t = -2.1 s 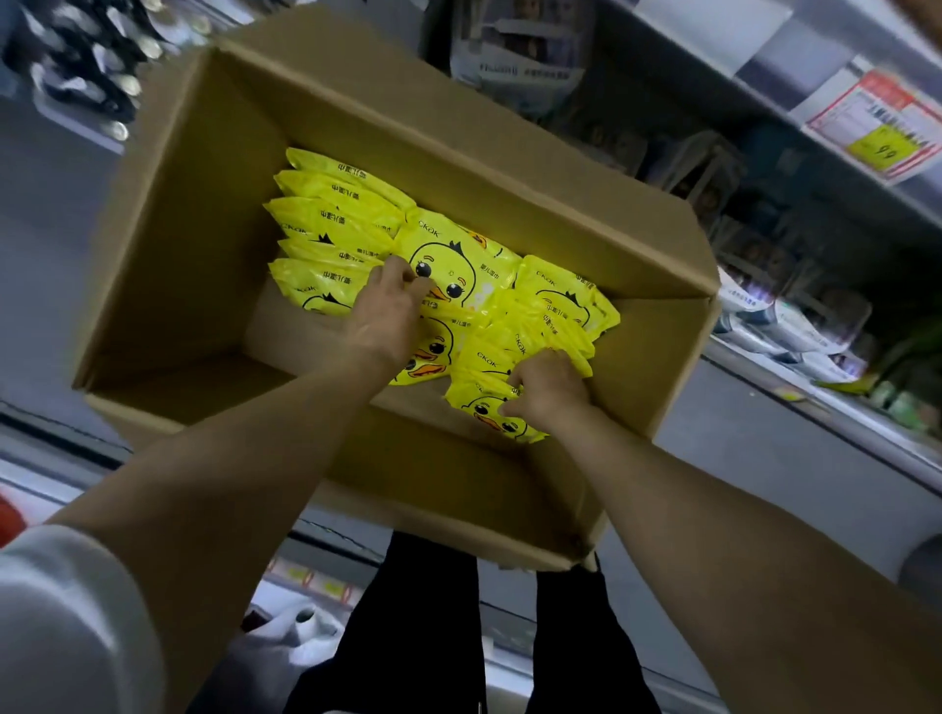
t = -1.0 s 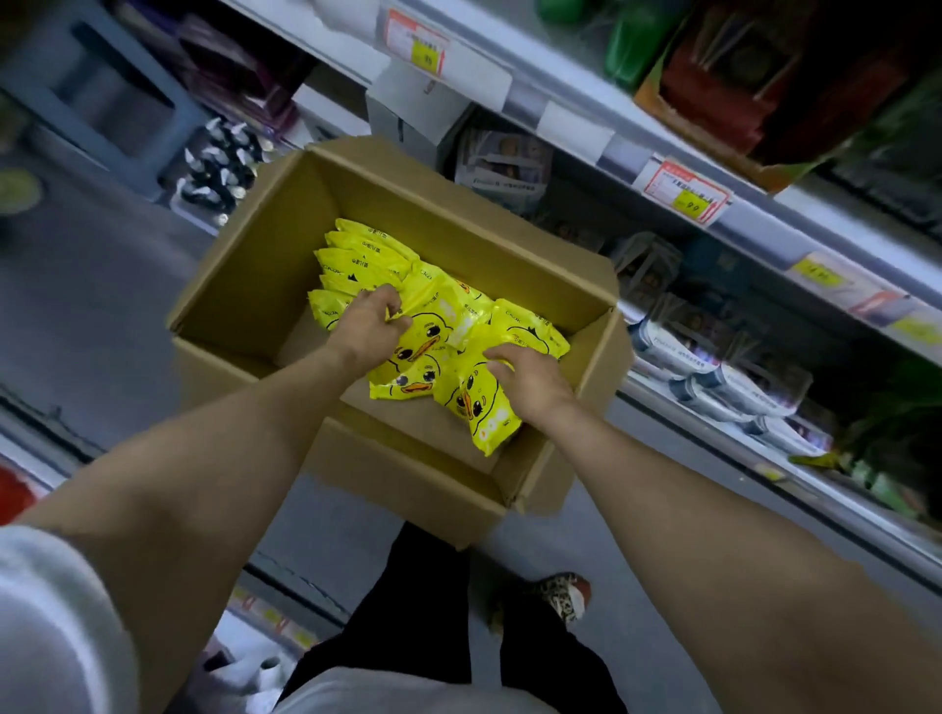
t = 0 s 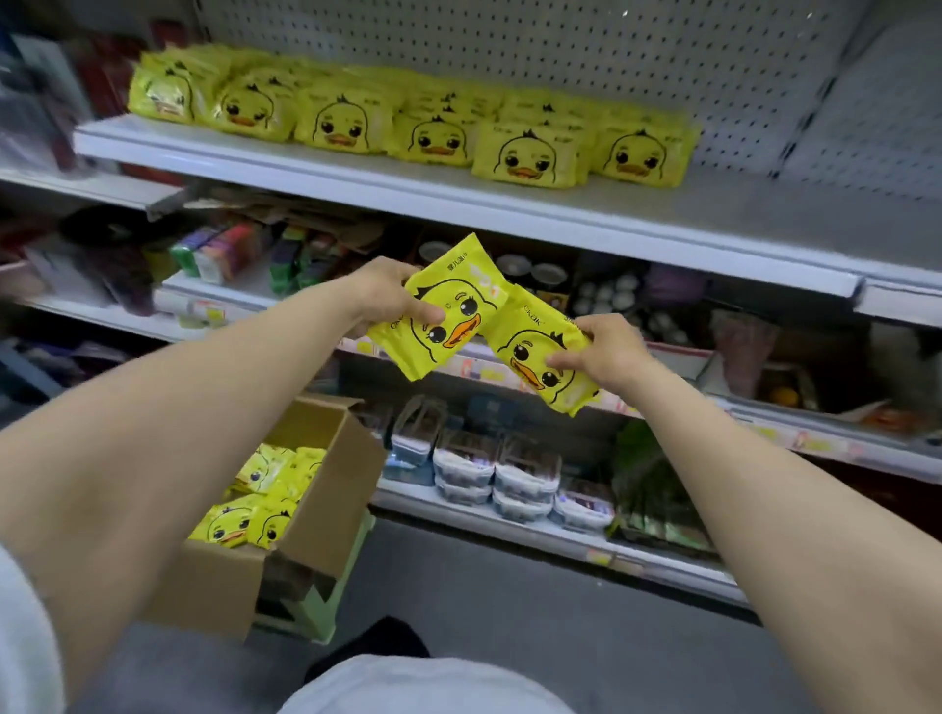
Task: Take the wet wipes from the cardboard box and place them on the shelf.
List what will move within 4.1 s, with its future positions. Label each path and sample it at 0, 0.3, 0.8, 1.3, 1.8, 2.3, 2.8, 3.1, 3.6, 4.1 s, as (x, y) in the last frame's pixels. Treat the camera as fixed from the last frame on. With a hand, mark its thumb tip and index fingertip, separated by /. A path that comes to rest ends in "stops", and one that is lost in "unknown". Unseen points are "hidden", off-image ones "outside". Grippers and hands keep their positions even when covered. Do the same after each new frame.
yellow duck wet wipes pack: (442, 306) (529, 245) (619, 172) (636, 156) (641, 147) hidden hidden hidden hidden hidden
yellow duck wet wipes pack: (542, 350) (631, 308) (732, 243) (706, 188) (674, 179) (640, 174) (648, 163) stops
left hand: (439, 325)/(441, 308) (533, 257)/(526, 244) (630, 179)/(621, 148) (643, 160)/(632, 148) (647, 153)/(637, 143) (658, 118)/(641, 118) (630, 131)/(624, 111) (566, 196)/(566, 148) (337, 351)/(324, 288) (174, 400)/(174, 353)
right hand: (544, 365)/(556, 354) (638, 320)/(652, 316) (736, 254)/(757, 236) (714, 186)/(728, 172) (682, 172)/(686, 162) (646, 168)/(650, 136) (653, 163)/(664, 111) (604, 209)/(610, 154) (416, 350)/(396, 280) (262, 393)/(242, 346)

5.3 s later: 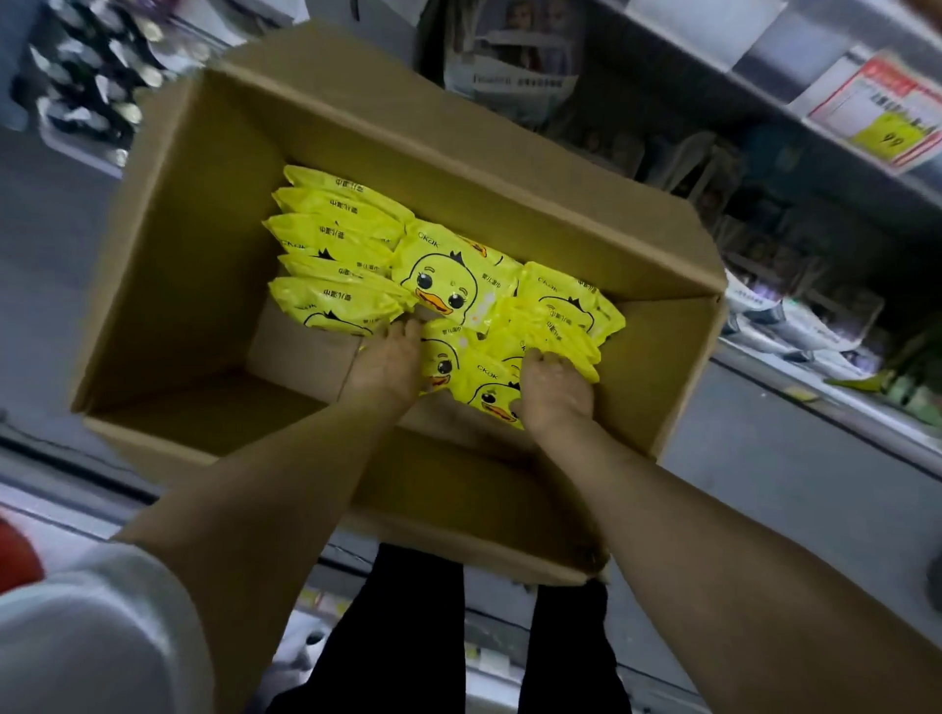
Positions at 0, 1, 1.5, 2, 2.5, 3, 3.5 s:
yellow duck wet wipes pack: (434, 361) (456, 402) hidden hidden hidden hidden hidden
yellow duck wet wipes pack: (493, 390) (583, 440) outside hidden hidden hidden hidden
left hand: (429, 387)/(410, 330) (472, 393)/(424, 386) outside unknown
right hand: (524, 401)/(536, 357) (576, 439)/(608, 393) outside unknown

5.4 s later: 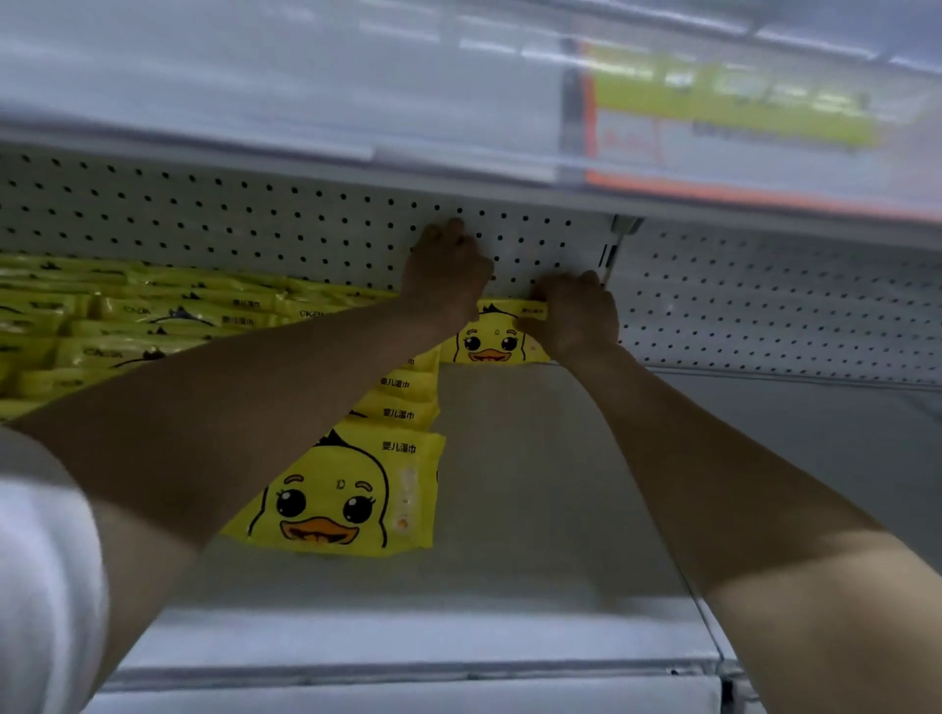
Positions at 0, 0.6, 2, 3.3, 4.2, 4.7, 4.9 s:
yellow duck wet wipes pack: (495, 336) (492, 376) stops
left hand: (475, 292)/(473, 268) (397, 430)/(367, 329) outside outside unknown
right hand: (518, 323)/(538, 307) (483, 424)/(486, 335) outside outside outside outside outside

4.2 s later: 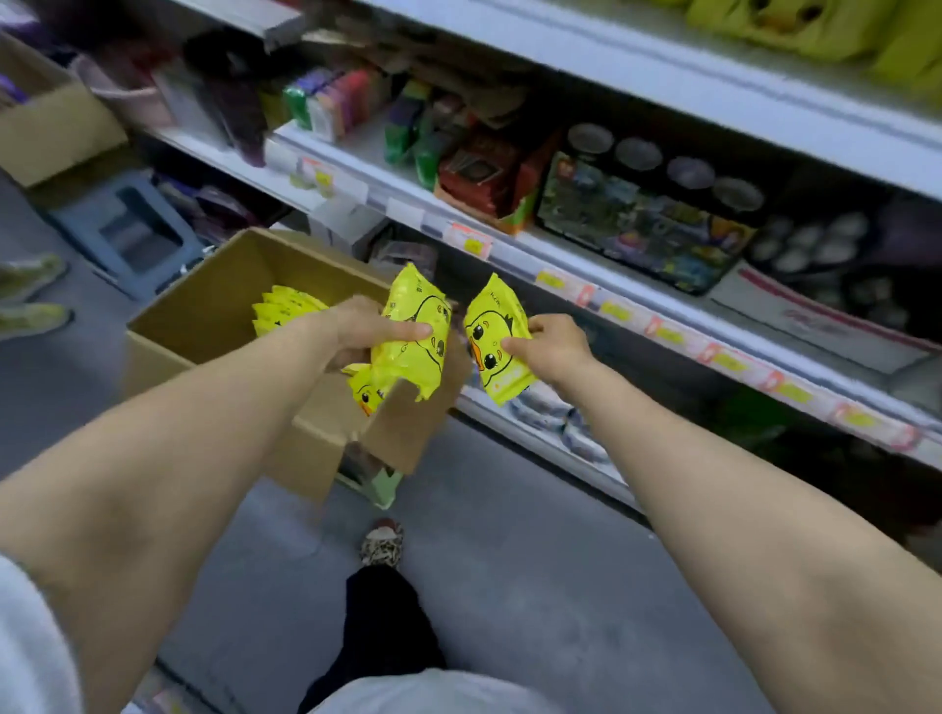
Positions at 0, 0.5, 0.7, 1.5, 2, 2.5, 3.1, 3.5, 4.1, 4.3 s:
yellow duck wet wipes pack: (412, 331) outside outside outside outside outside hidden hidden hidden hidden
yellow duck wet wipes pack: (497, 339) outside outside outside outside outside outside outside outside outside
left hand: (431, 340)/(414, 339) outside/(901, 244) outside outside outside outside outside outside outside outside
right hand: (502, 346)/(516, 353) outside outside outside outside outside outside outside outside outside

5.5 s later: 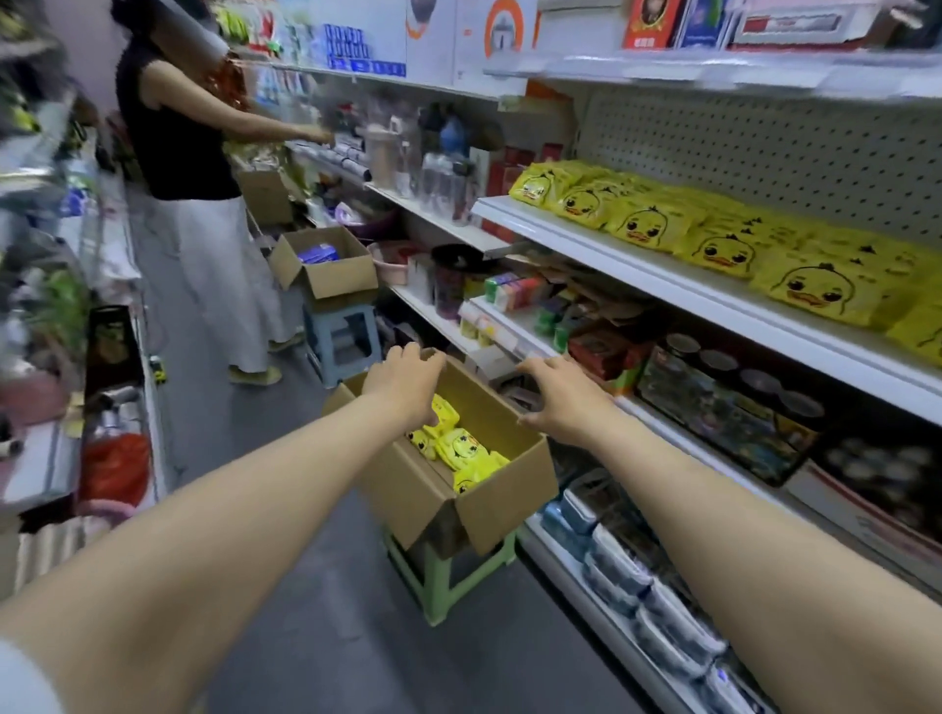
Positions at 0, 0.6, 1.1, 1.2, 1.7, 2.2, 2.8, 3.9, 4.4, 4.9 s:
yellow duck wet wipes pack: hidden hidden (422, 417) (422, 417) (422, 417) (423, 423) (415, 417) (711, 287) outside outside
yellow duck wet wipes pack: (461, 448) (461, 448) (461, 448) (461, 448) (461, 444) (456, 460) (454, 445) (837, 390) outside outside
left hand: (440, 420)/(437, 366) (427, 406)/(429, 380) (423, 415)/(426, 401) (419, 415)/(424, 402) (414, 420)/(426, 409) (411, 429)/(422, 419) (416, 411)/(416, 408) (702, 305)/(716, 285) outside outside
right hand: (516, 421)/(517, 368) (477, 413)/(483, 393) (472, 436)/(484, 432) (464, 433)/(480, 431) (453, 434)/(473, 435) (448, 453)/(474, 449) (451, 437)/(462, 441) (823, 414)/(856, 398) outside outside

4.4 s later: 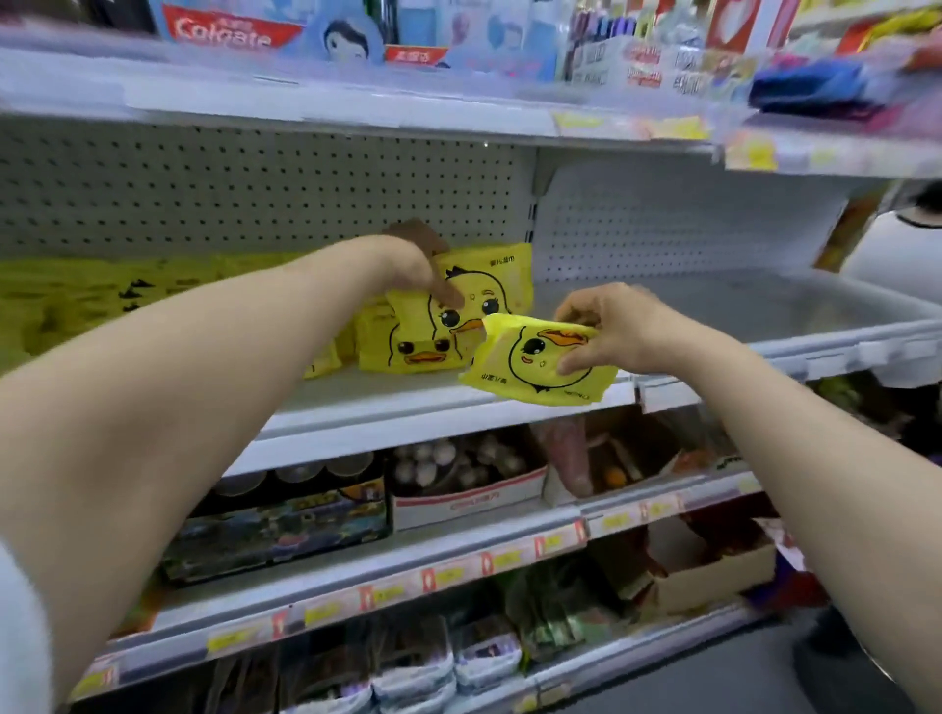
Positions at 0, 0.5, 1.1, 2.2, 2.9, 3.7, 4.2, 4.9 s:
yellow duck wet wipes pack: (468, 299) (522, 274) (498, 288) hidden (520, 303) hidden hidden hidden
yellow duck wet wipes pack: (540, 361) (580, 325) (562, 311) (502, 290) (562, 336) hidden hidden hidden
left hand: (475, 298)/(450, 259) (525, 284)/(508, 270) (495, 299)/(480, 275) (492, 288)/(474, 257) (398, 430)/(355, 364) outside outside outside
right hand: (556, 374)/(556, 340) (593, 325)/(587, 304) (572, 311)/(566, 295) (511, 287)/(520, 250) (453, 402)/(451, 334) outside outside outside

